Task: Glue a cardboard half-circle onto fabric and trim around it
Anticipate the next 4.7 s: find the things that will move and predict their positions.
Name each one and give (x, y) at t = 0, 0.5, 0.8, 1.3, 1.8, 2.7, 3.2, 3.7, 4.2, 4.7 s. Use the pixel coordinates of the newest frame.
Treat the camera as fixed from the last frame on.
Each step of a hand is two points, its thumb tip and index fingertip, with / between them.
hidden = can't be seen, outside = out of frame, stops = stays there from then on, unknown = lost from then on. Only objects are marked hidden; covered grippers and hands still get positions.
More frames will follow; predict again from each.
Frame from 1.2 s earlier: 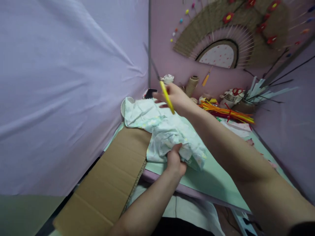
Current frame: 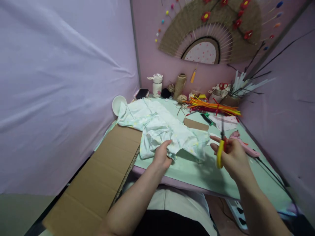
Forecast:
scissors with red and yellow handles: (222, 140) (195, 182) (187, 166) (184, 161) (184, 161) (185, 164) (184, 164) (184, 165) (183, 163) (182, 162)
left hand: (172, 139)/(172, 137) (178, 143)/(173, 139) (175, 143)/(172, 139) (176, 144)/(174, 140) (177, 141)/(175, 139) (178, 141)/(175, 141) (178, 141)/(175, 141) (178, 141)/(175, 141) (178, 142)/(174, 142) (176, 143)/(171, 141)
right hand: (207, 142)/(219, 143) (201, 182)/(191, 195) (189, 165)/(182, 180) (186, 161)/(180, 172) (185, 163)/(181, 174) (188, 167)/(181, 177) (191, 171)/(180, 177) (182, 172)/(182, 179) (190, 167)/(183, 178) (191, 163)/(180, 177)

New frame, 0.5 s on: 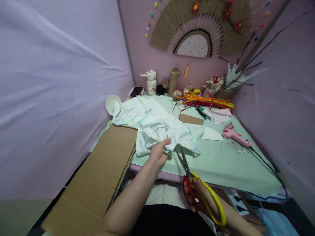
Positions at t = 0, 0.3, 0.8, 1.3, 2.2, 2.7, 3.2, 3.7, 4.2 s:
scissors with red and yellow handles: (190, 176) (182, 161) (179, 156) (179, 157) (180, 160) (179, 160) (179, 160) (178, 159) (178, 157)
right hand: (195, 175)/(187, 189) (184, 160)/(178, 175) (181, 156)/(176, 167) (180, 158)/(177, 169) (183, 162)/(177, 172) (185, 165)/(176, 173) (178, 167)/(178, 174) (184, 161)/(179, 173) (185, 158)/(176, 172)

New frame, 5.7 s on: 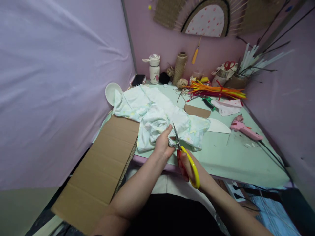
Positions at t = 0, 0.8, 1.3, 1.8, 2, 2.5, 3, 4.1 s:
scissors with red and yellow handles: (180, 147) (178, 147) (177, 147) (179, 147) (181, 146) (179, 148) hidden (175, 143)
left hand: (172, 124)/(175, 125) (168, 123)/(169, 123) (168, 123)/(168, 124) (171, 124)/(172, 127) (176, 127)/(174, 129) (177, 126)/(173, 136) (175, 127)/(173, 134) (169, 126)/(169, 129)
right hand: (181, 152)/(179, 160) (181, 151)/(181, 163) (182, 150)/(177, 164) (182, 151)/(180, 162) (186, 152)/(179, 162) (176, 156)/(174, 162) unknown

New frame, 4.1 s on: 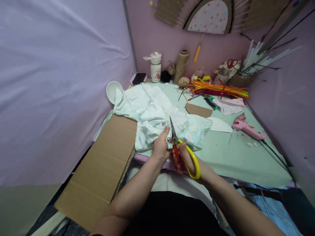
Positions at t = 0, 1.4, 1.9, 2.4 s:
right hand: (181, 141)/(176, 159) (177, 148)/(175, 157) (178, 146)/(173, 157) (173, 147)/(176, 155)

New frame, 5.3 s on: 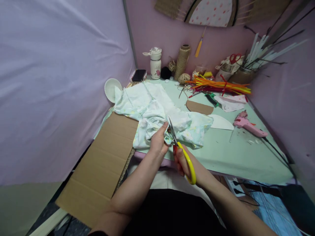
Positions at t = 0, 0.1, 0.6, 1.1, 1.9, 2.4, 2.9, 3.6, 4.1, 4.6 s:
scissors with red and yellow handles: (176, 143) (175, 142) (176, 141) (174, 137) (175, 138) (173, 139) (171, 137) (168, 132) (170, 132) (172, 132)
left hand: (168, 121)/(169, 122) (167, 120)/(167, 121) (170, 122)/(169, 125) (169, 123)/(169, 124) (162, 118)/(169, 122) (159, 115)/(159, 113) (159, 118)/(162, 116) (162, 120)/(162, 119) unknown
right hand: (176, 148)/(176, 156) (175, 147)/(175, 156) (178, 143)/(173, 157) (173, 141)/(173, 154) (169, 141)/(174, 150) (168, 144)/(173, 153) (171, 136)/(169, 151) (165, 130)/(168, 146) (167, 135)/(170, 145) (166, 137)/(172, 143)

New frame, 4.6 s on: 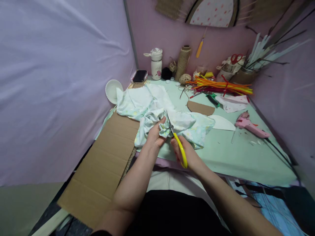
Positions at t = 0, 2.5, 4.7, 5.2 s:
scissors with red and yellow handles: (173, 132) hidden (163, 122) (167, 122)
left hand: (167, 115)/(168, 116) (162, 117)/(161, 122) (158, 117)/(156, 124) (153, 113)/(155, 113)

